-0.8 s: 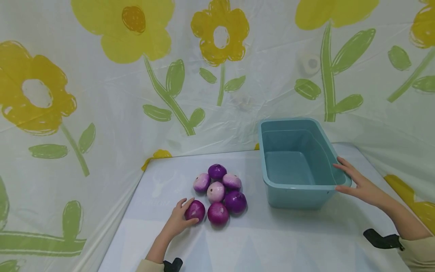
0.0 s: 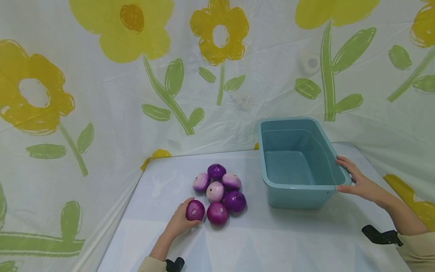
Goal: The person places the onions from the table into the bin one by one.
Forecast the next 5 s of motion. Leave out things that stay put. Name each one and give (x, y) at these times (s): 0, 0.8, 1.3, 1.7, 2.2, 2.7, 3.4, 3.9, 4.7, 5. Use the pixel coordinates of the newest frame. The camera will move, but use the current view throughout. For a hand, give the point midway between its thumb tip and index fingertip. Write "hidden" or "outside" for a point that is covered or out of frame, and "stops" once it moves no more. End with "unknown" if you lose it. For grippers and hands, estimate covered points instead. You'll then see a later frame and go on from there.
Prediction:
magenta onion: (195, 212) (183, 186) (185, 164) (191, 149) (207, 135) (228, 129) (267, 133) (307, 184) stops
left hand: (195, 211) (182, 184) (184, 162) (190, 146) (207, 132) (228, 126) (269, 131) (271, 132) (232, 165) (221, 189)

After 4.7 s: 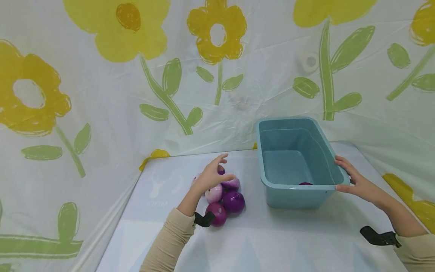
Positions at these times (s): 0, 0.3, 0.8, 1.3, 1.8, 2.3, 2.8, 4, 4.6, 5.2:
magenta onion: (217, 215) (217, 215) (217, 215) (216, 220) (213, 219) (207, 207) (207, 194) (221, 165) (238, 149) (263, 137)
left hand: (230, 165) (220, 189) (218, 201) (222, 216) (219, 217) (213, 202) (212, 189) (226, 158) (242, 140) (269, 129)

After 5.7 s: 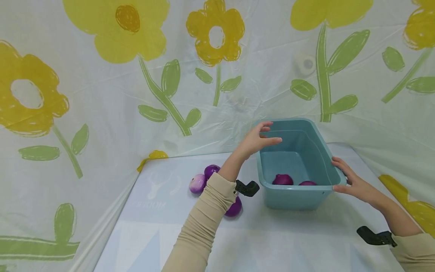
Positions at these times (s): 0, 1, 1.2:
left hand: (276, 131) (264, 135) (258, 139)

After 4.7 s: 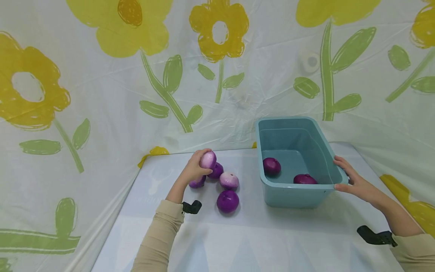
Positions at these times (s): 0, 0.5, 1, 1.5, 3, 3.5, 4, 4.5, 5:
pale purple and white onion: (207, 160) (215, 140) (235, 124) (262, 124) (288, 183) stops
left hand: (210, 161) (218, 140) (238, 123) (266, 124) (254, 134) (211, 152) (195, 171) (196, 177) (192, 170)

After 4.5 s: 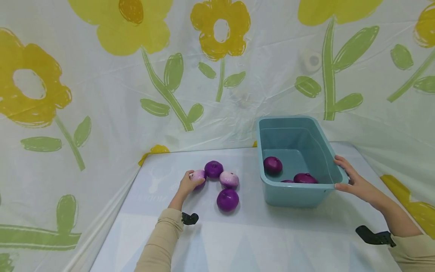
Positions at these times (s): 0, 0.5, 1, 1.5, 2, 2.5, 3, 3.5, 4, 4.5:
pale purple and white onion: (197, 178) (195, 172) (192, 161) (198, 148) (213, 139) (233, 129) (254, 128) (276, 137) (288, 167) (288, 167)
left hand: (197, 176) (193, 168) (191, 157) (196, 144) (211, 133) (232, 124) (253, 122) (274, 132) (262, 134) (237, 171)

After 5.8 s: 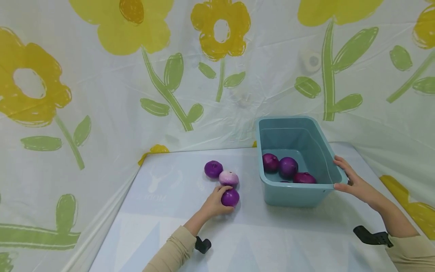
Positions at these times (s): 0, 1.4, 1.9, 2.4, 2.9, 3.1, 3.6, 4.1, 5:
dark purple onion: (230, 198) (224, 162) (232, 147) (249, 135) (265, 132) (274, 134) (286, 154) stops
left hand: (231, 199) (226, 162) (234, 146) (251, 134) (269, 131) (277, 133) (288, 139) (263, 135) (231, 179)

